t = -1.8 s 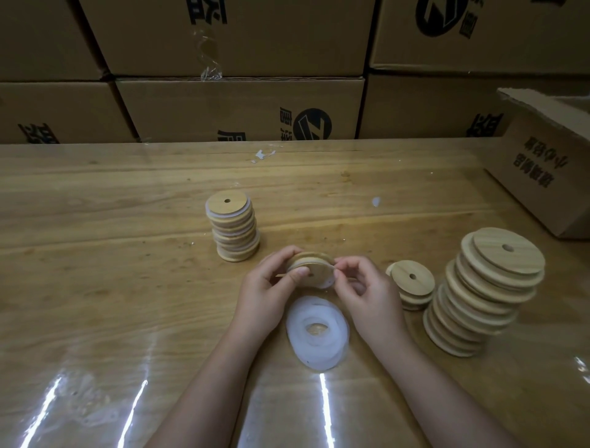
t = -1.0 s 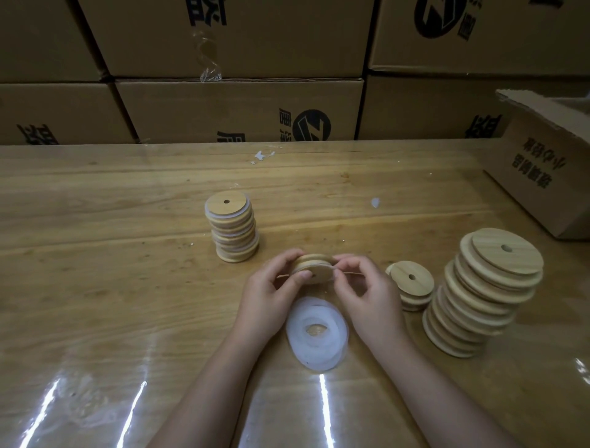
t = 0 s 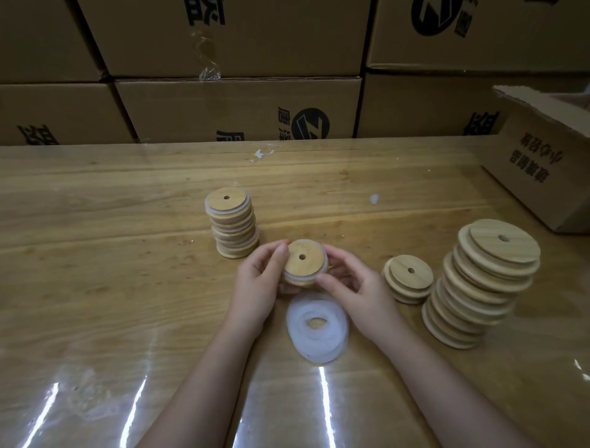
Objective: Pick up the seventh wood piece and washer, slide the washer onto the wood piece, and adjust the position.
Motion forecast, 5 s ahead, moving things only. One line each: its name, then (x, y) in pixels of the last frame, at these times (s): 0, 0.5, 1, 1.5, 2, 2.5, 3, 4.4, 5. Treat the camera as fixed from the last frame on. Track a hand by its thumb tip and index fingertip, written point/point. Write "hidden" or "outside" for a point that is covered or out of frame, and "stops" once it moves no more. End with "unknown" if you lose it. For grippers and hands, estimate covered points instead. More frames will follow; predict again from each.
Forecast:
round wooden lid: (303, 261) (310, 252) (309, 250) (312, 249) (303, 238) (293, 237) (264, 221) (225, 192) (229, 193)
translucent white washer: (304, 262) (310, 253) (309, 251) (311, 249) (303, 239) (293, 238) (264, 221) (225, 195) (229, 196)
left hand: (285, 248)/(294, 242) (305, 274)/(296, 231) (311, 271)/(298, 230) (311, 272)/(299, 230) (298, 260)/(293, 234) (285, 248)/(291, 242) (242, 233)/(249, 224) (224, 192)/(210, 188) (312, 201)/(308, 190)
right hand: (315, 275)/(317, 245) (323, 270)/(325, 241) (323, 268)/(325, 240) (324, 267)/(326, 238) (326, 271)/(323, 235) (322, 274)/(315, 244) (324, 272)/(315, 266) (326, 271)/(315, 271) (326, 271)/(315, 273)

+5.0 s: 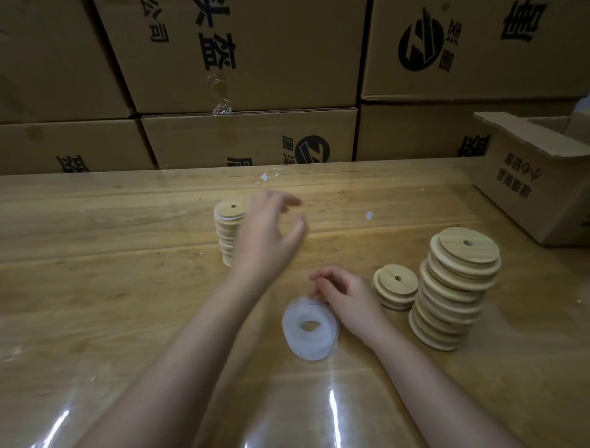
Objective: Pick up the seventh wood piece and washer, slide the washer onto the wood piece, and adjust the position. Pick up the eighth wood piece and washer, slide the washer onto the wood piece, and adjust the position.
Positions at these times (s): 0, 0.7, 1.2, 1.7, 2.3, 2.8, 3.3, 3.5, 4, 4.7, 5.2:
round wooden lid: (396, 281) (399, 278) (305, 238) (281, 255) (298, 261) (309, 273) stops
translucent white washer: hidden hidden hidden (307, 326) (303, 292) (315, 285) (314, 279) stops
left hand: (303, 214)/(301, 205) (405, 273)/(372, 265) (301, 235)/(301, 239) (276, 255)/(279, 259) (297, 270)/(296, 254) (304, 269)/(307, 255) (301, 274)/(300, 271) (300, 272)/(299, 270) (301, 271)/(300, 268) (293, 267)/(296, 266) (292, 267)/(295, 267)

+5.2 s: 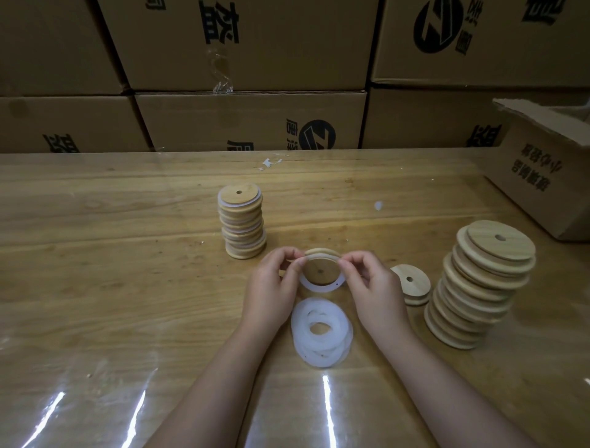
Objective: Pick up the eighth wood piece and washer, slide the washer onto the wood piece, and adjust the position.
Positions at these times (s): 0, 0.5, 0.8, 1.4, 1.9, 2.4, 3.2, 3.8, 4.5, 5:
left hand: (301, 258)/(305, 259) (294, 255)/(297, 256) (293, 255)/(296, 258) (302, 259)/(299, 252) (310, 262)/(307, 249) (307, 256)/(307, 246) (322, 267)/(320, 256) (319, 264)/(317, 254) (312, 261)/(310, 249) (304, 258)/(306, 250)
right hand: (339, 262)/(339, 263) (336, 268)/(336, 266) (336, 270)/(338, 268) (334, 270)/(335, 270) (333, 270)/(333, 267) (330, 274)/(331, 273) (338, 267)/(335, 262) (343, 263)/(339, 261) (342, 269)/(341, 267) (333, 273)/(335, 272)

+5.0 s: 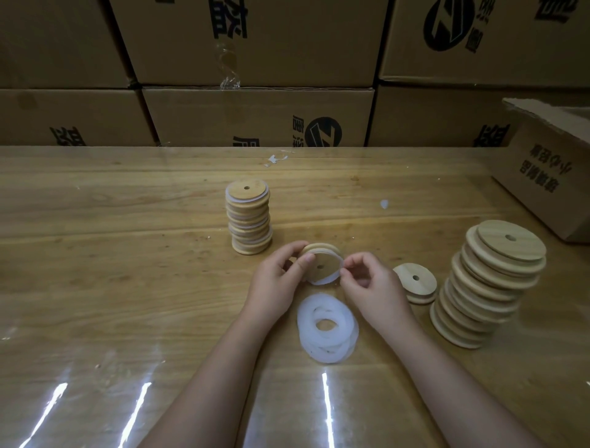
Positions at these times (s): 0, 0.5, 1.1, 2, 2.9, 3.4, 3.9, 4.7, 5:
left hand: (310, 254)/(313, 246) (324, 263)/(322, 249) (325, 263)/(323, 249) (315, 259)/(318, 250) (316, 260)/(314, 241) (314, 259)/(313, 242) (314, 256)/(318, 246) (314, 259)/(319, 255) (316, 262)/(320, 251)
right hand: (339, 270)/(341, 269) (344, 265)/(346, 261) (346, 265)/(346, 262) (342, 268)/(344, 268) (348, 262)/(345, 261) (350, 260)/(344, 259) (346, 264)/(346, 259) (344, 259)/(344, 260) (340, 263)/(345, 256)

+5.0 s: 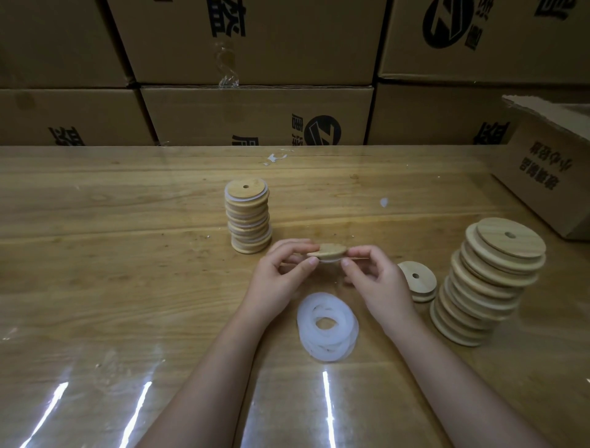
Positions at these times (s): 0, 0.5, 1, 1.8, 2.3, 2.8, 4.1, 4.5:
round wooden lid: (326, 252) (329, 256) (334, 260) (331, 267) (327, 259) (329, 252) (236, 181) (241, 180)
translucent white washer: (328, 259) (329, 260) (333, 263) (331, 269) (327, 262) (329, 255) (237, 184) (241, 183)
left hand: (316, 261)/(319, 250) (317, 260)/(322, 251) (322, 264)/(328, 257) (311, 254)/(315, 242) (306, 254)/(315, 244) (314, 256)/(318, 241) (232, 182)/(217, 174) (255, 193)/(223, 168)
right hand: (340, 261)/(344, 255) (338, 261)/(345, 248) (337, 262)/(342, 251) (352, 248)/(343, 268) (340, 261)/(335, 242) (340, 262)/(339, 237) (338, 261)/(331, 257) (337, 262)/(330, 258)

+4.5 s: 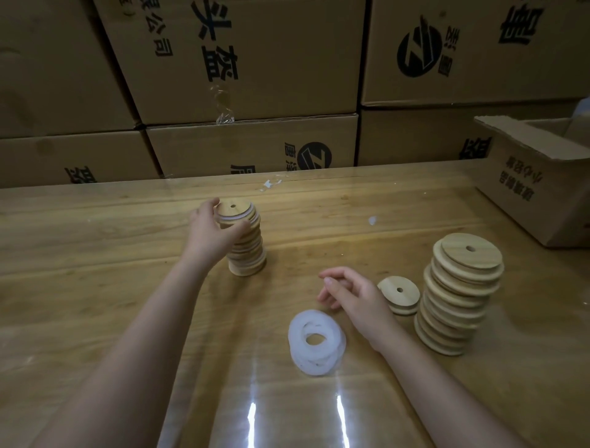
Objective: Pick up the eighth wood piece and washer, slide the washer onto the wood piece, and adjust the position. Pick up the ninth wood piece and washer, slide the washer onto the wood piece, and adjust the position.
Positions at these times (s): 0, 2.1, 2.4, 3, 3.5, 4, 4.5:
round wooden lid: (399, 294) (392, 285) (318, 256) (280, 275) (298, 277) (312, 285) (314, 285)
translucent white washer: hidden hidden hidden (315, 330) (313, 307) (316, 292) (317, 289)
left hand: (247, 221)/(219, 199) (398, 301)/(378, 265) (344, 261)/(312, 242) (290, 285)/(278, 258) (300, 285)/(295, 255) (308, 290)/(305, 278) (305, 287)/(304, 281)

